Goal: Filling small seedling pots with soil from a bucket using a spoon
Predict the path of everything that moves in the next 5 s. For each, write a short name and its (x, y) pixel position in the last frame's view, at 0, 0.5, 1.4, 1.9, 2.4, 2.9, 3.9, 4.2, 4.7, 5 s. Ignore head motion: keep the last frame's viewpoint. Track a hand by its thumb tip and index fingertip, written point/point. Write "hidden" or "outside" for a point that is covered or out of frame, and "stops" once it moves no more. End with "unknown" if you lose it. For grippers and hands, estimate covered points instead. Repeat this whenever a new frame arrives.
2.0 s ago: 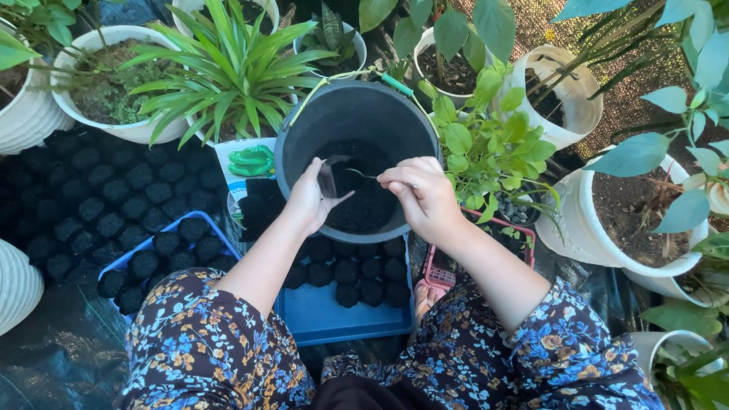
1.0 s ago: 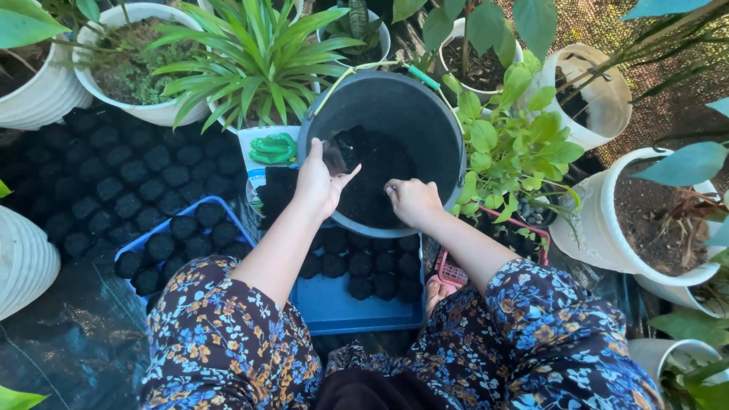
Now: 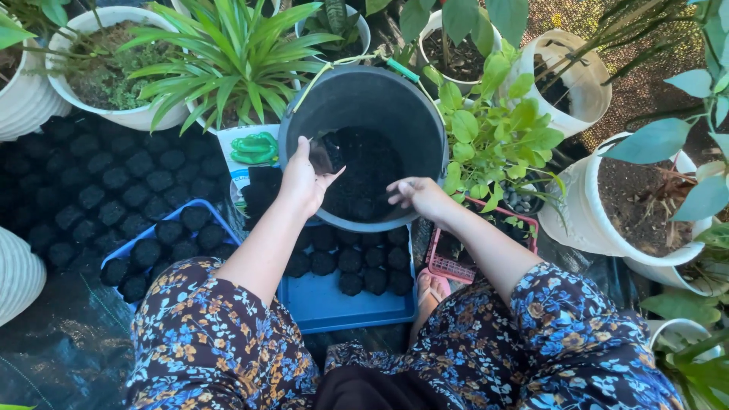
small black seedling pot: (322, 156) (322, 157) (321, 157) (319, 157) (336, 169) (335, 168) (341, 177) (342, 178) (344, 177) (336, 170)
metal spoon: (384, 197) (377, 192) (382, 199) (399, 163) (386, 152) (363, 165) (372, 162) (367, 167) stops
left hand: (301, 128)/(313, 138) (305, 126)/(314, 138) (305, 128)/(314, 141) (298, 129)/(312, 138) (319, 146)/(336, 150) (315, 141)/(343, 141) (329, 151)/(356, 151) (329, 151)/(356, 151) (329, 151)/(355, 152) (320, 146)/(341, 146)
right hand: (402, 183)/(389, 188) (402, 176)/(386, 182) (411, 176)/(395, 186) (448, 136)/(421, 147) (442, 122)/(412, 134) (385, 176)/(373, 177) (404, 166)/(393, 173) (398, 172)/(385, 178) (400, 172)/(388, 179) (393, 177)/(380, 182)

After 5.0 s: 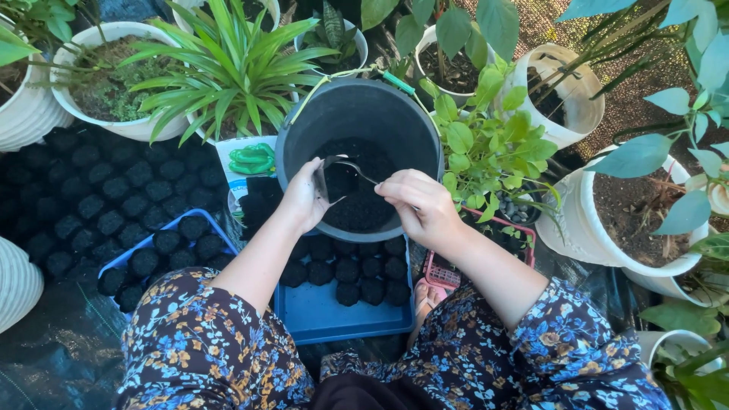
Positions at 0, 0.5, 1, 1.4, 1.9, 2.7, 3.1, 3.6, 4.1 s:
small black seedling pot: (334, 179) (327, 176) (313, 169) (316, 168) (318, 166) (315, 168) (316, 166) (317, 169) (335, 179)
metal spoon: (363, 175) (366, 172) (393, 166) (369, 198) (367, 206) (374, 204) (376, 201) (402, 166) (371, 170)
left hand: (318, 155)/(338, 154) (312, 159)/(329, 158) (291, 147)/(307, 151) (300, 151)/(314, 152) (301, 144)/(314, 156) (302, 144)/(311, 152) (300, 147)/(309, 154) (296, 147)/(308, 151) (320, 159)/(339, 156)
right hand: (389, 186)/(376, 191) (390, 181)/(380, 186) (417, 154)/(402, 159) (374, 196)/(367, 195) (373, 196)/(364, 200) (404, 186)/(385, 193) (409, 179)/(391, 188) (458, 133)/(427, 146) (393, 167)/(384, 165)

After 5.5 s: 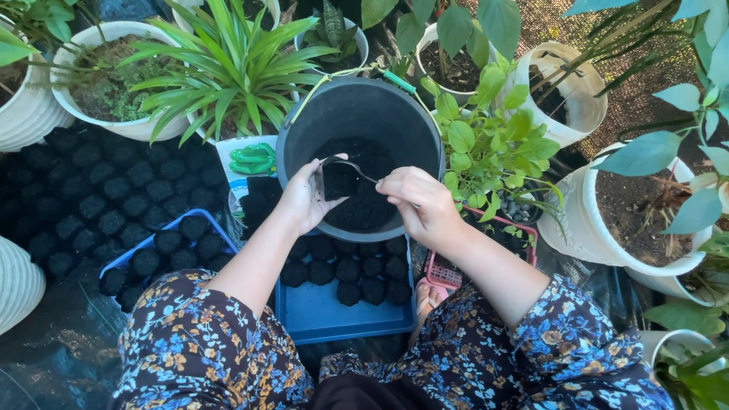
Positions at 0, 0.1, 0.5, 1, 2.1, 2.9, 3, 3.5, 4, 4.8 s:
small black seedling pot: (334, 180) (338, 183) (337, 185) (334, 184) (312, 170) (311, 170) (311, 171) (315, 170) (312, 172) (336, 183)
metal spoon: (363, 174) (362, 183) (361, 186) (360, 187) (344, 187) (361, 201) (367, 199) (369, 209) (388, 188) (365, 176)
left hand: (318, 157)/(345, 150) (322, 158)/(350, 153) (321, 158)/(349, 156) (321, 157)/(349, 156) (299, 139)/(309, 145) (297, 145)/(314, 143) (295, 142)/(308, 143) (303, 145)/(311, 153) (299, 151)/(309, 157) (318, 160)/(341, 155)
right hand: (391, 187)/(376, 189) (385, 189)/(371, 193) (387, 187)/(375, 193) (381, 194)/(368, 197) (350, 187)/(343, 186) (375, 182)/(364, 190) (386, 180)/(373, 189) (396, 190)/(382, 197) (430, 156)/(404, 170) (388, 180)/(379, 176)

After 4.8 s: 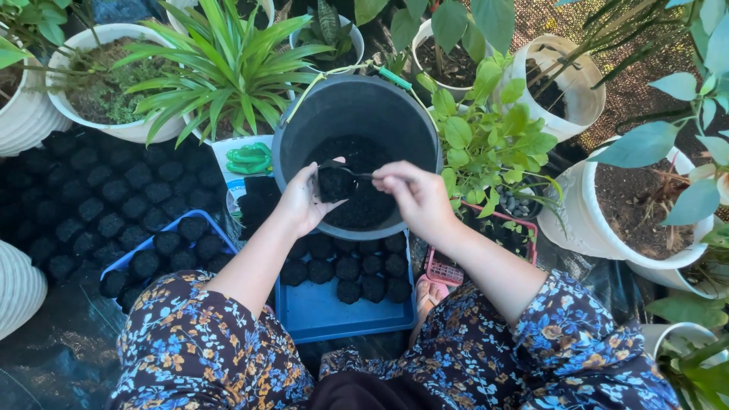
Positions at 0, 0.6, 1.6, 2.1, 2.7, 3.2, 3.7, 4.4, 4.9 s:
small black seedling pot: (334, 182) (331, 188) (330, 188) (324, 184) (306, 168) (302, 171) (303, 176) (309, 175) (311, 173)
metal spoon: (361, 175) (358, 185) (353, 198) (352, 192) (382, 145) (350, 187) (336, 201) (368, 204) (372, 205)
left hand: (315, 160)/(338, 154) (316, 159)/(343, 156) (318, 158)/(345, 159) (313, 153)/(341, 157) (283, 152)/(297, 157) (287, 148)/(295, 153) (287, 154)/(293, 160) (297, 148)/(306, 153) (301, 148)/(312, 151)
right hand: (385, 178)/(376, 175) (389, 192)/(376, 195) (376, 207)/(365, 206) (374, 208)/(364, 203) (417, 153)/(399, 153) (354, 184)/(348, 182) (340, 197)/(335, 199) (387, 185)/(374, 195) (400, 181)/(382, 194)

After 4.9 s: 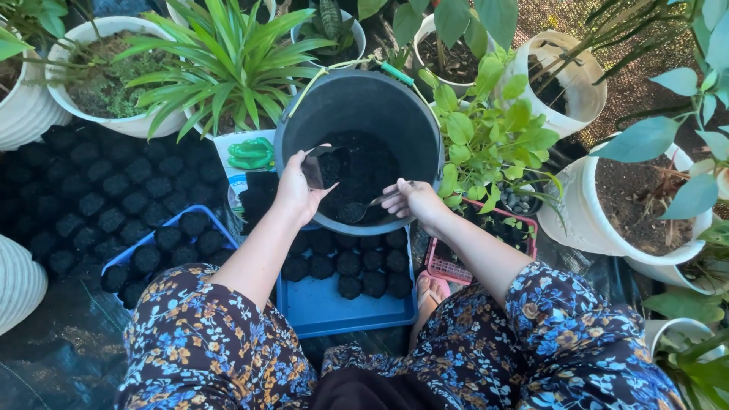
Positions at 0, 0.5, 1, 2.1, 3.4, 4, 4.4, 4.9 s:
small black seedling pot: (316, 169) (313, 168) (320, 178) (340, 178) (345, 187) (349, 188) (347, 187) (344, 183)
metal spoon: (375, 202) (376, 197) (404, 162) (357, 177) (370, 175) (371, 182) (374, 175) (369, 182)
left hand: (305, 143)/(316, 146) (303, 144)/(315, 148) (304, 160)/(320, 156) (324, 153)/(350, 148) (329, 161)/(356, 156) (335, 162)/(363, 158) (332, 162)/(359, 158) (331, 160)/(356, 155)
right hand: (403, 178)/(385, 191) (407, 171)/(388, 185) (456, 131)/(425, 144) (364, 196)/(361, 190) (404, 181)/(390, 180) (392, 190)/(385, 192) (405, 183)/(391, 188) (393, 191)/(381, 195)

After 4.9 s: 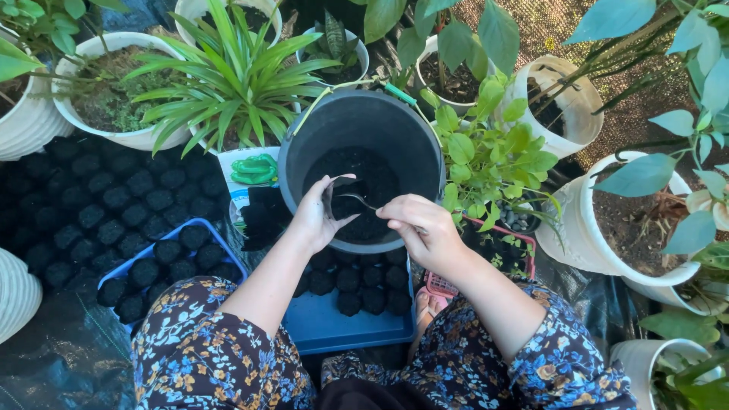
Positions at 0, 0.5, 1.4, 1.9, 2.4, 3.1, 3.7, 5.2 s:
small black seedling pot: (341, 199) (325, 188) (325, 188) (322, 190) (316, 194) (333, 198) (335, 198) (329, 204)
metal spoon: (366, 204) (415, 157) (357, 218) (379, 219) (385, 214) (408, 185) (365, 201) (361, 204)
left hand: (328, 177)/(353, 172) (305, 171)/(321, 167) (304, 165)/(315, 166) (304, 171)/(321, 165) (300, 175)/(320, 169) (317, 179)/(339, 172) (315, 174)/(338, 176) (317, 177)/(344, 175)
right hand: (391, 214)/(379, 216) (455, 162)/(434, 165) (362, 219)/(356, 216) (399, 205)/(385, 211) (418, 199)/(398, 205) (456, 162)/(425, 169) (388, 211)/(376, 213) (386, 217)/(374, 214)

